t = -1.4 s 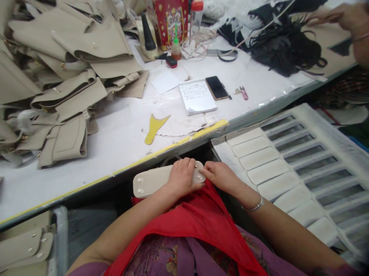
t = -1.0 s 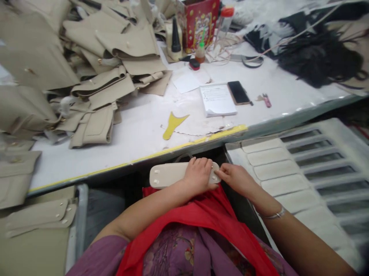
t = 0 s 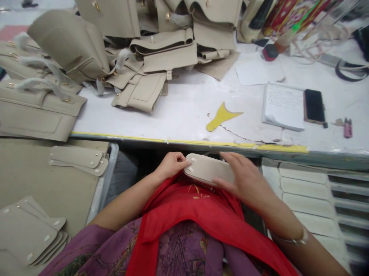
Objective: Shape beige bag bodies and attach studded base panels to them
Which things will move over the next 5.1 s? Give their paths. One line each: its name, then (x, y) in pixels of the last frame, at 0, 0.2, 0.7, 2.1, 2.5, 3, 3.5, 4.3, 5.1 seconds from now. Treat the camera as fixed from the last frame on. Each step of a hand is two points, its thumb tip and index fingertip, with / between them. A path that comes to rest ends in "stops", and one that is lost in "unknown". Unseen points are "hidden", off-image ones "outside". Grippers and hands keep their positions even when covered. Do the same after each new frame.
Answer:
beige bag with studded base panel: (218, 171) (224, 176) (223, 175) (223, 174) (224, 174) (218, 172) (216, 174) (226, 177) (231, 178)
left hand: (192, 163)/(185, 165) (191, 164)/(184, 165) (189, 164)/(184, 166) (188, 162)/(184, 166) (188, 163)/(183, 166) (189, 162)/(185, 156) (196, 181)/(201, 159) (211, 186)/(218, 163) (235, 196)/(243, 172)
right hand: (217, 178)/(222, 157) (186, 175)/(191, 156) (187, 173)/(191, 157) (188, 173)/(191, 156) (188, 174)/(191, 156) (209, 185)/(210, 158) (222, 190)/(224, 164) (236, 195)/(240, 169) (266, 188)/(269, 192)

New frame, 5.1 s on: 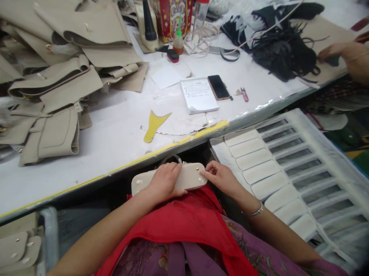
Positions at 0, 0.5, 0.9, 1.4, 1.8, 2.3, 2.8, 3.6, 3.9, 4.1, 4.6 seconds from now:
beige bag with studded base panel: (176, 179) (173, 178) (171, 179) (163, 178) (163, 180) (165, 179) (174, 180) (165, 182) (164, 181) stops
left hand: (184, 193)/(183, 168) (160, 196)/(157, 172) (158, 196)/(156, 172) (190, 189)/(188, 166) (197, 187)/(193, 167) (200, 185)/(199, 165) (173, 185)/(169, 166) (130, 187)/(126, 191) (130, 185)/(126, 190) (131, 185)/(126, 190) (131, 184)/(130, 191)
right hand: (202, 172)/(207, 173) (200, 171)/(207, 177) (196, 171)/(207, 175) (199, 169)/(207, 175) (200, 169)/(207, 175) (202, 169)/(208, 176) (197, 169)/(206, 152) (138, 198)/(136, 177) (136, 198)/(132, 177) (136, 197)/(132, 176) (136, 195)/(133, 177)

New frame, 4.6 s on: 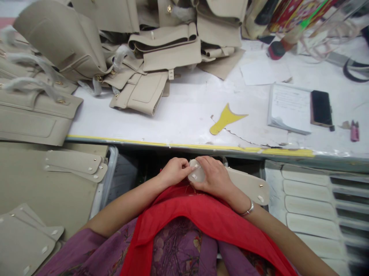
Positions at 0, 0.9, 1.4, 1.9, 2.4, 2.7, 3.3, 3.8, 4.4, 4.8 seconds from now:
beige bag with studded base panel: (232, 182) (232, 182) (234, 182) (238, 183) (225, 184) (241, 188) (225, 181) (224, 182) (222, 178) (226, 179)
left hand: (195, 168)/(189, 173) (194, 169)/(187, 172) (193, 169)/(186, 172) (195, 169)/(196, 159) (191, 158)/(189, 150) (243, 186)/(240, 169) (259, 211)/(260, 183) (269, 211)/(266, 186) (254, 204)/(260, 183) (256, 206)/(259, 184)
right hand: (194, 179)/(195, 161) (193, 181)/(195, 160) (196, 185)/(199, 155) (200, 188)/(203, 162) (232, 177)/(234, 156) (298, 176)/(279, 171) (268, 196)/(260, 183) (266, 193)/(259, 180) (265, 192)/(258, 181) (267, 212)/(268, 183)

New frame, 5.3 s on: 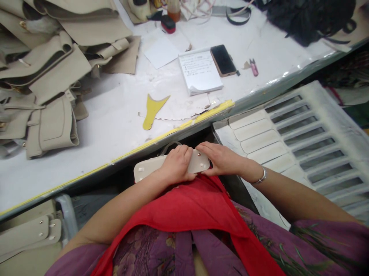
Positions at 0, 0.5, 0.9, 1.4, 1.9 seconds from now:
beige bag with studded base panel: (164, 166) (160, 164) (164, 162) (175, 165) (164, 173)
left hand: (195, 173)/(192, 153) (194, 171)/(189, 152) (193, 169)/(188, 150) (176, 160)/(168, 155) (152, 150)/(156, 151)
right hand: (203, 172)/(195, 152) (193, 166)/(192, 150) (189, 156)/(193, 151) (187, 155)/(191, 151) (161, 157)/(169, 157)

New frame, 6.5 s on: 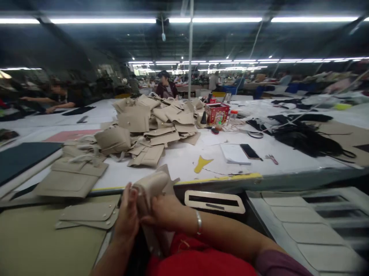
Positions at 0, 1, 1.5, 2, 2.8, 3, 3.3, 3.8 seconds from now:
beige bag with studded base panel: (155, 203) (220, 228) (235, 228) (233, 227) (231, 218) (231, 220) (227, 221) (216, 215)
left hand: (132, 190)/(133, 183) (201, 180)/(199, 170) (217, 175)/(212, 172) (217, 185)/(217, 174) (218, 174)/(214, 174) (220, 175)/(217, 176) (212, 176)/(209, 174) (213, 240)/(207, 249)
right hand: (141, 221)/(153, 208) (215, 186)/(208, 192) (223, 177)/(228, 186) (229, 178)/(226, 187) (231, 202)/(230, 213) (228, 230)/(224, 228) (227, 227)/(218, 228) (220, 218)/(214, 223)

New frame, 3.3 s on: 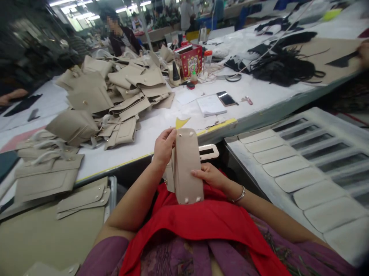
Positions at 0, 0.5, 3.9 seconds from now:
beige bag with studded base panel: (186, 166) (179, 165) (25, 173)
left hand: (173, 131)/(174, 131) (184, 184)/(182, 191) (97, 156)/(104, 161)

